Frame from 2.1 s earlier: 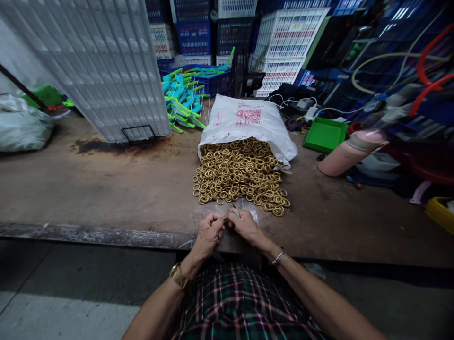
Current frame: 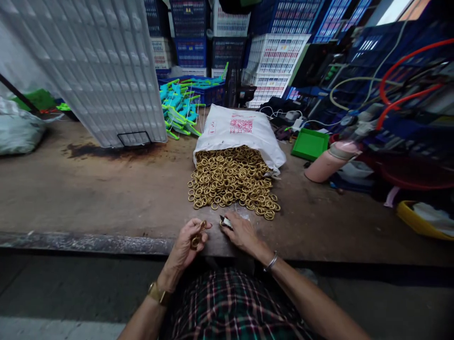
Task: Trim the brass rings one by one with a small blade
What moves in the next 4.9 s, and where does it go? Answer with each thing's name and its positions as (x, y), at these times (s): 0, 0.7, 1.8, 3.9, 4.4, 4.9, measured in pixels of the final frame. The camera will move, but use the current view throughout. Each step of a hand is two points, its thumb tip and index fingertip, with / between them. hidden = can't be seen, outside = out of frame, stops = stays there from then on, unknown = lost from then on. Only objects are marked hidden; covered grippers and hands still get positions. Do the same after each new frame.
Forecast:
small blade with white handle: (226, 222) (235, 213) (228, 219) (216, 221) (248, 212) (250, 214)
brass ring: hidden (226, 220) (220, 228) hidden hidden hidden
left hand: (202, 225)/(202, 225) (208, 221)/(207, 223) (221, 226)/(221, 229) unknown
right hand: (224, 226)/(224, 221) (226, 219)/(226, 218) (220, 223)/(222, 229) (225, 224)/(218, 219) (239, 214)/(241, 219) (240, 215)/(241, 220)

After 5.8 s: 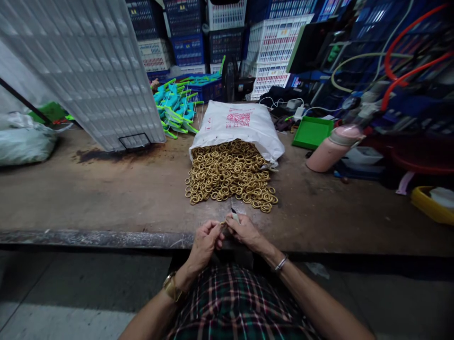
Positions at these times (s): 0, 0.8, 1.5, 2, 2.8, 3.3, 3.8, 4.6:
small blade with white handle: (235, 215) (225, 224) (225, 211) (225, 198) (235, 205) (228, 209) (228, 207) (225, 210)
brass ring: (223, 226) (218, 226) (223, 229) (210, 230) hidden hidden hidden hidden
brass ring: hidden hidden hidden hidden (223, 210) (219, 212) (219, 215) (215, 216)
left hand: (223, 224)/(223, 230) (219, 225)/(220, 231) (223, 229)/(227, 238) (211, 222)/(212, 224) (216, 211)/(215, 214) (219, 210)/(218, 215) (220, 214)/(220, 218) (216, 212)/(214, 217)
right hand: (225, 219)/(229, 226) (227, 228)/(225, 231) (231, 215)/(226, 212) (228, 200)/(224, 196) (227, 207)/(228, 213) (220, 211)/(221, 215) (221, 208)/(224, 215) (217, 209)/(218, 214)

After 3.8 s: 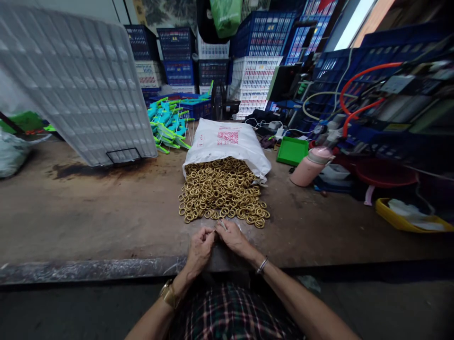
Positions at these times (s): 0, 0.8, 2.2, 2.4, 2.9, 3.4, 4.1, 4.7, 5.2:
small blade with white handle: (223, 225) (221, 227) (215, 232) (215, 230) (219, 226) (222, 225) (222, 227) (227, 222) (223, 226)
brass ring: (216, 233) (212, 235) (211, 236) (210, 235) (199, 245) hidden hidden hidden hidden
left hand: (216, 232)/(216, 236) (213, 231)/(210, 236) (212, 230)/(209, 236) (211, 231)/(208, 237) (200, 225)/(204, 234) (209, 229)/(206, 232) (211, 231)/(207, 234) (208, 228)/(205, 229) (211, 229)/(209, 235)
right hand: (217, 225)/(220, 233) (213, 227)/(214, 233) (221, 238)/(216, 235) (222, 234)/(218, 232) (212, 228)/(210, 236) (213, 228)/(213, 232) (213, 228)/(211, 232) (218, 221)/(216, 225) (214, 229)/(217, 235)

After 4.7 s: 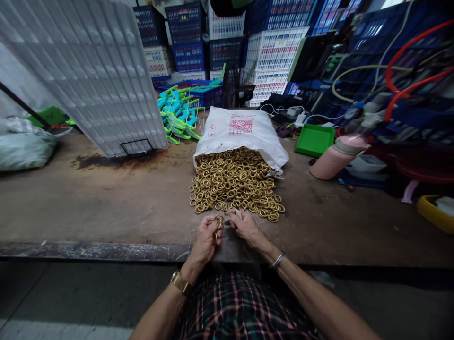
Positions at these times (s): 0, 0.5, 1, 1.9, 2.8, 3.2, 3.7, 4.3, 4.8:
small blade with white handle: (238, 214) (234, 218) (234, 217) (226, 227) (231, 219) (234, 221) (231, 220) (232, 218) (235, 219)
left hand: (219, 220)/(216, 220) (222, 221)/(220, 226) (222, 224)/(221, 230) (219, 225)/(218, 230) (218, 223)/(217, 227) (220, 223)/(216, 227) (221, 224)/(220, 228) (223, 226)/(224, 231) (220, 224)/(221, 230)
right hand: (229, 213)/(226, 217) (225, 221)/(228, 227) (225, 223)/(225, 225) (231, 234)/(223, 231) (220, 219)/(221, 229) (225, 220)/(223, 224) (223, 219)/(226, 230) (223, 219)/(225, 228) (228, 220)/(227, 226)

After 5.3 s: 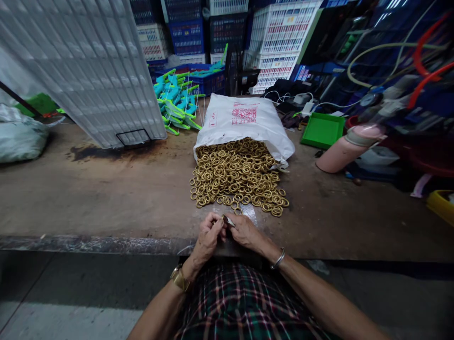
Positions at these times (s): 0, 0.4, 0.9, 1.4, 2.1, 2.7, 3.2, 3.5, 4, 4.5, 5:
small blade with white handle: (228, 221) (239, 210) (239, 210) (237, 211) (234, 215) (235, 215) (229, 224) (237, 208) (235, 203) (243, 207) (239, 209)
brass ring: (224, 219) (223, 221) (215, 228) hidden hidden hidden hidden hidden hidden hidden hidden
brass ring: hidden hidden hidden (230, 219) (224, 221) (225, 221) (223, 223) (223, 226) (213, 233) hidden hidden
right hand: (232, 227)/(224, 228) (239, 212)/(236, 212) (241, 212)/(239, 211) (227, 215)/(228, 217) (224, 215)/(228, 225) (229, 217)/(230, 226) (234, 231)/(227, 230) (239, 212)/(236, 210) (237, 207)/(235, 205) (236, 211)/(233, 209) (230, 215)/(230, 215)

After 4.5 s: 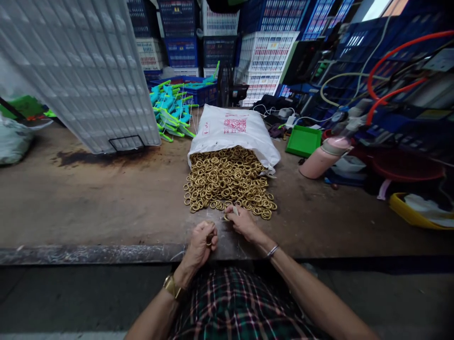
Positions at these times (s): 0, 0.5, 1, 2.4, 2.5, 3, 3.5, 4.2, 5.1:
small blade with white handle: (236, 211) (232, 212) (229, 214) (222, 226) (223, 219) (228, 208) (237, 211) (232, 214) (229, 221)
brass ring: (227, 216) (223, 223) (220, 225) (217, 228) (219, 228) (205, 239) hidden hidden hidden
brass ring: hidden hidden hidden hidden hidden hidden (229, 217) (222, 224) (221, 224)
left hand: (214, 223)/(211, 231) (221, 224)/(221, 222) (219, 224)/(218, 227) (217, 227)/(215, 235) (219, 229)/(217, 236) (209, 225)/(208, 230) (216, 230)/(213, 226) (219, 222)/(219, 224) (218, 224)/(216, 230)
right hand: (228, 215)/(226, 213) (223, 218)/(223, 219) (219, 217)/(222, 222) (225, 231)/(220, 233) (227, 226)/(224, 228) (230, 210)/(229, 209) (228, 214)/(232, 220) (222, 219)/(226, 224) (226, 223)/(224, 228)

